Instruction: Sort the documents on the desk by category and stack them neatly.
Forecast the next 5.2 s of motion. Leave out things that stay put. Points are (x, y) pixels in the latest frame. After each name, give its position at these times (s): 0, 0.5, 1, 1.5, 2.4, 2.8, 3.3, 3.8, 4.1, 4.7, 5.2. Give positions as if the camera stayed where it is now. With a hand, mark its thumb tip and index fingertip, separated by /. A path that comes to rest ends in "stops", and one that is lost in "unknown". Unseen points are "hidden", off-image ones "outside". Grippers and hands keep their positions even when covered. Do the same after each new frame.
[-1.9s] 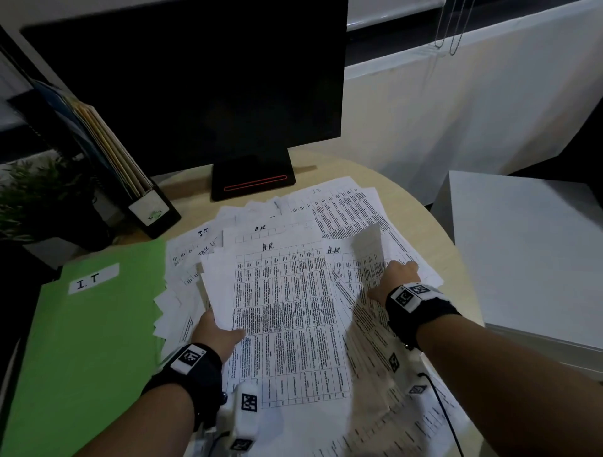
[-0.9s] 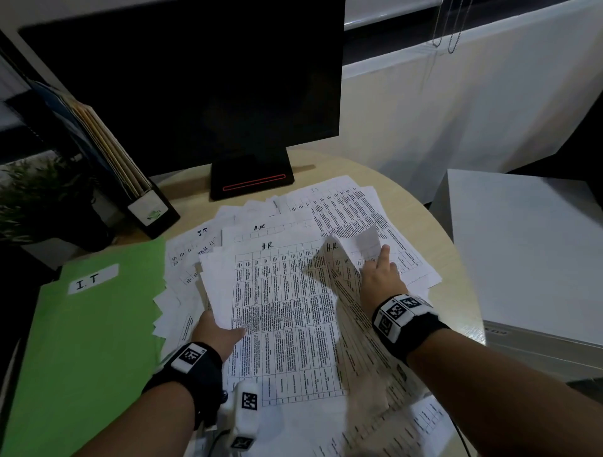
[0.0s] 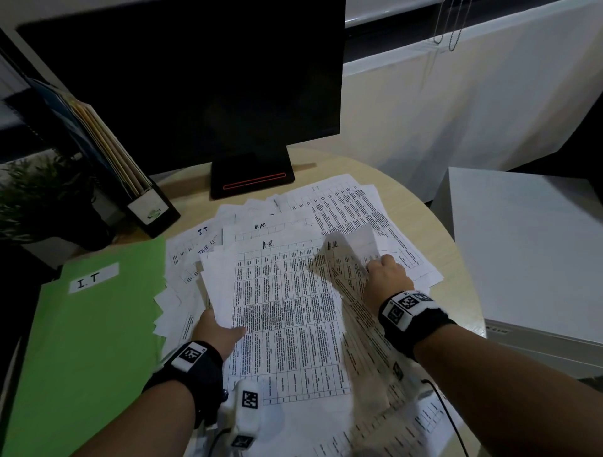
right hand: (372, 281)/(369, 271) (351, 284)/(343, 267) (379, 285)/(388, 274) (362, 277)/(361, 273) (370, 278)/(371, 272) (371, 274)/(383, 266) (370, 270)/(367, 261) (365, 276)/(364, 261) (368, 273)/(370, 243) (349, 285)/(353, 284) (363, 283)/(380, 273)

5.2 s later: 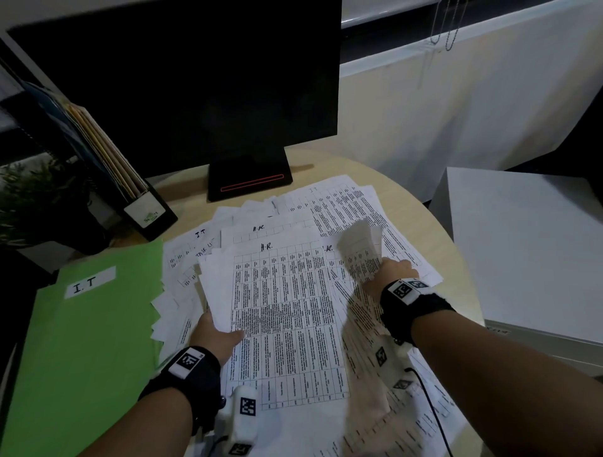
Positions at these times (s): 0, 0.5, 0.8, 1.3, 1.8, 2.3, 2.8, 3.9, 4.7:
thick stack of HR documents: (281, 327) (281, 325) (282, 324) (282, 324) (281, 342) (279, 335) stops
small bunch of HR sheets: (366, 302) (365, 300) (361, 299) (360, 238) (319, 201) (288, 328) hidden hidden hidden
single HR sheet: hidden hidden hidden hidden hidden (368, 267) (364, 295) (350, 279) (367, 178)
left hand: (241, 332)/(225, 318) (240, 332)/(224, 314) (240, 332)/(225, 314) (242, 330)/(227, 317) (234, 318)/(232, 316) (248, 334)/(229, 322) (240, 333)/(223, 316) stops
right hand: (362, 285)/(379, 275) (356, 283)/(378, 265) (351, 273)/(358, 268) (396, 211)/(386, 195) (379, 176)/(375, 159) (312, 284)/(330, 268) (363, 293)/(385, 289) (344, 294)/(355, 301) (418, 160)/(425, 166)

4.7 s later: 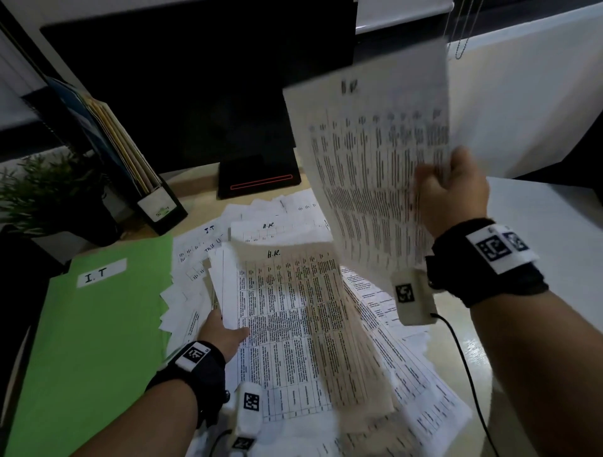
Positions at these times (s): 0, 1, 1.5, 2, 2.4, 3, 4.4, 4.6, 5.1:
thick stack of HR documents: (287, 332) (293, 311) (276, 202) (274, 255) (280, 262) (272, 243) (288, 293) (254, 309) (163, 266)
single HR sheet: (377, 179) (301, 305) hidden hidden hidden hidden hidden hidden hidden
HR sheet with printed table: hidden hidden (271, 6) (284, 107) (288, 112) (246, 69) (285, 178) (249, 152) (228, 210)
left hand: (246, 328)/(229, 312) (257, 314)/(239, 289) (217, 235)/(215, 221) (217, 286)/(203, 234) (231, 271)/(187, 207) (212, 228)/(200, 239) (240, 267)/(234, 244) (195, 259)/(198, 258) (81, 217)/(78, 221)
right hand: (427, 163)/(434, 169) (332, 270)/(338, 272) (336, 193)/(342, 173) (343, 192)/(376, 144) (337, 198)/(375, 142) (322, 165)/(363, 136) (320, 39)/(307, 51) outside (346, 94)/(288, 90)

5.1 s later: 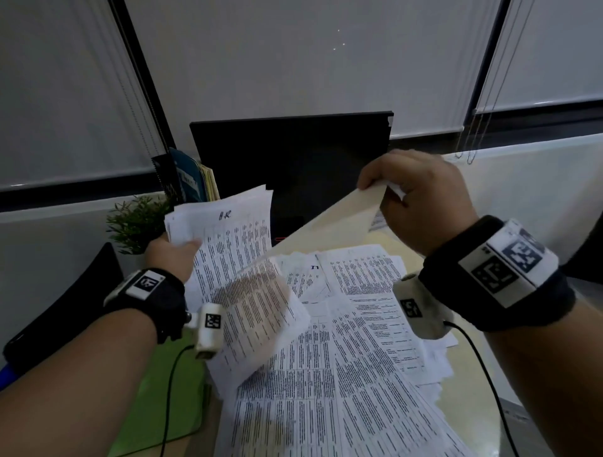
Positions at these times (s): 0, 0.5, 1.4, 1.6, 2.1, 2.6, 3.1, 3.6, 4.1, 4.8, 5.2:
thick stack of HR documents: (236, 283) (303, 285) (321, 278) (323, 269) (326, 304) (328, 251) (313, 294) (323, 316) (330, 308) (217, 311) (162, 331)
HR sheet with printed table: (320, 236) (316, 295) hidden hidden hidden hidden hidden hidden hidden hidden hidden
left hand: (197, 238)/(190, 241) (286, 241)/(282, 241) (268, 266)/(272, 252) (280, 270)/(272, 250) (301, 285)/(304, 285) (228, 283)/(227, 274) (251, 321)/(243, 308) (260, 326)/(255, 322) (267, 334)/(265, 329) (176, 355)/(179, 369) (110, 364)/(119, 364)
right hand: (390, 188)/(362, 183) (315, 248)/(316, 240) (354, 270)/(375, 243) (355, 264)/(363, 246) (336, 247)/(329, 223) (399, 212)/(398, 207) (369, 280)/(375, 271) (372, 304)/(383, 291) (378, 329)/(382, 321) (245, 339)/(260, 323) (194, 343)/(196, 337)

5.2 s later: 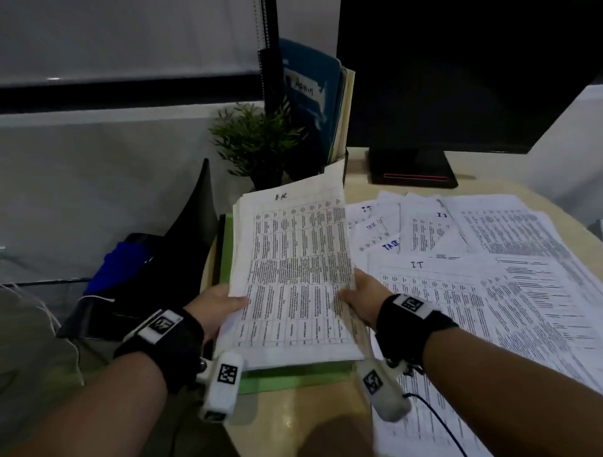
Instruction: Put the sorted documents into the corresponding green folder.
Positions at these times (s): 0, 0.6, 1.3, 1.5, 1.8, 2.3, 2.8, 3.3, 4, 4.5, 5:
thick stack of HR documents: (294, 269) (276, 267) (270, 268) stops
IT sheet with printed table: (438, 325) (438, 325) (419, 348) (421, 346) (424, 354) (444, 353) (450, 343) (573, 318) stops
thin stack of HR documents: hidden hidden (537, 318) (527, 332) (540, 350) (558, 337) (594, 293) (542, 277) (466, 328) (442, 317) (444, 315)
left hand: (246, 298)/(249, 297) (236, 276)/(221, 267) (394, 321)/(378, 306) (384, 318)/(376, 307) (376, 323)/(357, 303) (376, 323)/(360, 307) (368, 312)/(348, 278) (472, 273)/(488, 294) (413, 329)/(401, 321) (393, 318)/(379, 309) (399, 316)/(386, 305)
right hand: (340, 288)/(336, 281) (333, 275)/(339, 269) (466, 338)/(498, 324) (507, 346)/(540, 323) (539, 371)/(563, 349) outside outside outside (602, 331)/outside outside outside

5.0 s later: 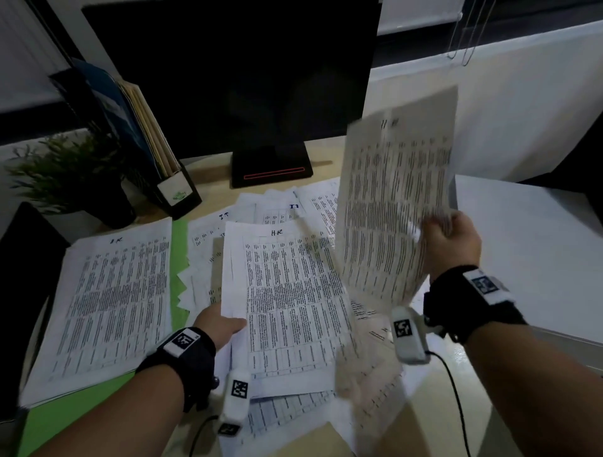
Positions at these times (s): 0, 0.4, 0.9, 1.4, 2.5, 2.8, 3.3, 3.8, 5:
IT sheet with printed table: (230, 312) (230, 312) (230, 312) (230, 312) (230, 312) (230, 312) (230, 312) (230, 312) (204, 350)
thin stack of HR documents: (287, 306) (282, 321) (300, 313) (300, 303) (278, 289) (270, 282) (272, 258) (240, 278) (103, 304)
single HR sheet: (394, 207) (329, 210) (308, 307) hidden hidden hidden hidden hidden hidden
single IT sheet: hidden hidden (378, 260) (381, 262) (384, 214) (367, 246) (365, 284) (342, 266) (315, 278)
left hand: (243, 319)/(237, 310) (242, 314)/(232, 308) (262, 325)/(259, 311) (265, 320)/(248, 300) (235, 306)/(237, 281) (222, 304)/(231, 286) (223, 289)/(225, 269) (196, 305)/(191, 279) (229, 321)/(231, 294)
right hand: (433, 214)/(432, 216) (393, 210)/(398, 209) (370, 281)/(399, 268) (378, 303)/(425, 274) (397, 258)/(410, 262) (396, 288)/(418, 278) (368, 319)/(386, 298) (291, 290)/(301, 291) (321, 277)/(347, 240)

